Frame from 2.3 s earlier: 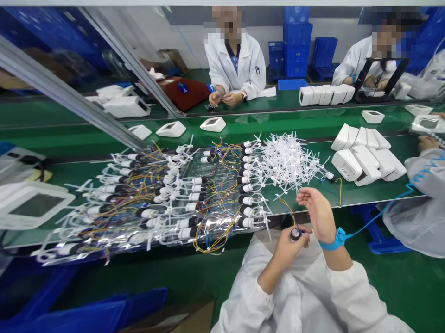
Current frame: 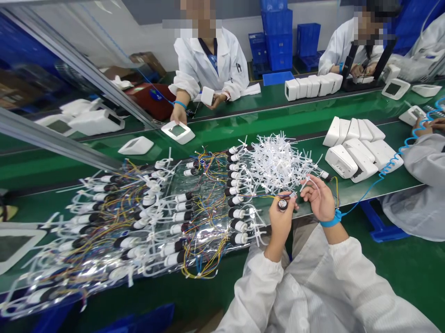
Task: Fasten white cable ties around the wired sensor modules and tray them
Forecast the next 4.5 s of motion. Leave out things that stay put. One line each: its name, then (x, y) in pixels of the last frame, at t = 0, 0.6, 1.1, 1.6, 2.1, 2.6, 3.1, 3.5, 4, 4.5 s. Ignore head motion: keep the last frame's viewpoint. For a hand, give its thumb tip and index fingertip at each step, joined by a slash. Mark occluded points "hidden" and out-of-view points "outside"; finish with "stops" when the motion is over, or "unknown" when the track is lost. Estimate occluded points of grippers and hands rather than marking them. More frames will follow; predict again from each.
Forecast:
wired black-and-white sensor module: (283, 203) (285, 199) (288, 198) (293, 197) (297, 197) (294, 197) stops
right hand: (319, 179)/(305, 175) (303, 187)/(302, 176) (297, 192)/(298, 179) (299, 194)/(301, 176) (300, 192)/(305, 175) (298, 195)/(300, 181) (302, 188)/(306, 174) (304, 187)/(308, 173) (304, 185)/(314, 181) (302, 187)/(305, 181)

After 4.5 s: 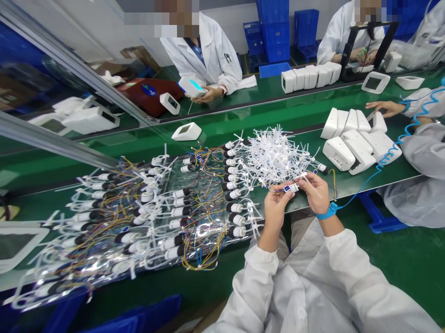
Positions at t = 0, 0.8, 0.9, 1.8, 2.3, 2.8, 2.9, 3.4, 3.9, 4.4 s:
right hand: (299, 181)/(302, 175) (299, 181)/(302, 180) (299, 181)/(303, 179) (296, 185)/(303, 182) (296, 186)/(302, 181) (295, 187)/(302, 181) (295, 187)/(302, 182) (293, 187)/(294, 186) stops

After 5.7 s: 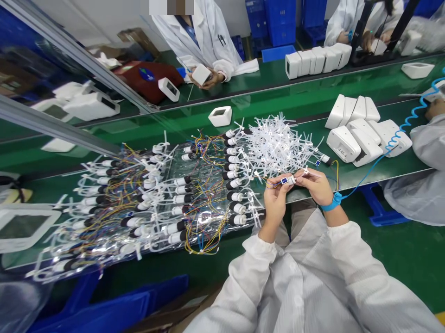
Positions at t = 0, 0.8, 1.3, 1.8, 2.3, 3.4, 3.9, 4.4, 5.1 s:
white cross-shaped tie: (305, 171) (303, 172) (305, 198) (305, 186) (307, 187) (305, 194) (306, 196) stops
right hand: (296, 180)/(295, 178) (303, 171)/(301, 176) (302, 173)/(295, 170) (306, 169)/(300, 166) (302, 177)/(301, 171) (292, 181)/(290, 181) stops

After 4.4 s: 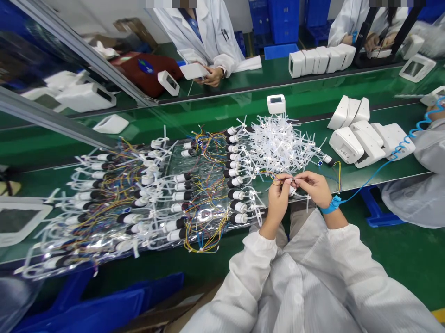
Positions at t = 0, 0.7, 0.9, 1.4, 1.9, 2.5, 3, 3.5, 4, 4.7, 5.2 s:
wired black-and-white sensor module: (291, 189) (293, 188) (292, 188) (291, 189) (292, 189) (293, 188) (292, 189) (289, 185) (286, 180) (291, 177) (296, 178)
white cross-shaped tie: (308, 197) (309, 198) (308, 197) (307, 198) (307, 198) (308, 196) (311, 193) (307, 181) (297, 173) (299, 175) (304, 175)
left hand: (290, 178)/(291, 179) (293, 181)/(295, 181) (291, 179)/(292, 180) (291, 179)/(292, 180) (291, 178)/(291, 180) (291, 179)/(291, 180) (290, 178)/(289, 177) (284, 179)/(282, 173) (283, 178)/(277, 174) (297, 179)/(292, 171) (300, 179)/(299, 172)
right hand: (295, 181)/(293, 182) (295, 180)/(294, 182) (294, 180)/(293, 183) (294, 179)/(292, 181) (293, 180)/(291, 182) (294, 179)/(292, 182) (304, 172)/(296, 177) (303, 175)/(299, 172) (297, 181)/(294, 173) stops

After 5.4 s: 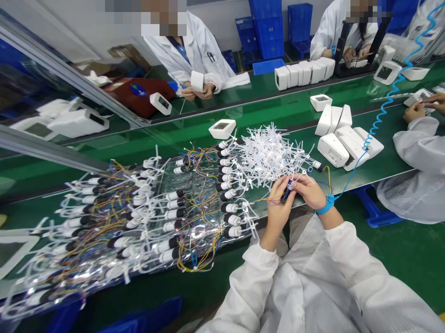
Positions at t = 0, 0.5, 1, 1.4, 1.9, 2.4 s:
wired black-and-white sensor module: (289, 186) (299, 181) (291, 189) (288, 191) stops
white cross-shaped tie: (295, 181) (304, 174) (298, 184) stops
left hand: (294, 192)/(291, 179) (291, 197)/(299, 181) (286, 187)/(288, 184) (283, 187)/(283, 189) (286, 186)/(283, 187) (285, 187)/(285, 191)
right hand: (289, 185)/(288, 181) (302, 175)/(298, 175) (291, 185)/(292, 184) (281, 193)/(284, 190) (285, 190)/(287, 189) (286, 190)/(286, 189)

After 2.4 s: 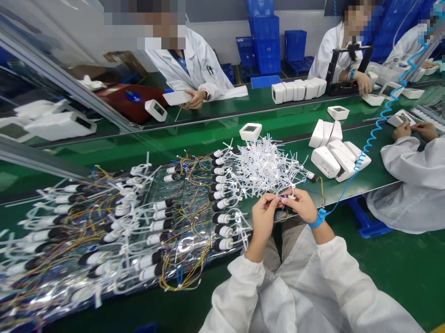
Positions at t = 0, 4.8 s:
wired black-and-white sensor module: (282, 203) (168, 191)
wired black-and-white sensor module: (311, 176) (315, 192)
left hand: (279, 197)/(279, 200) (263, 239)/(260, 233)
right hand: (280, 200)/(280, 198) (318, 209)/(323, 204)

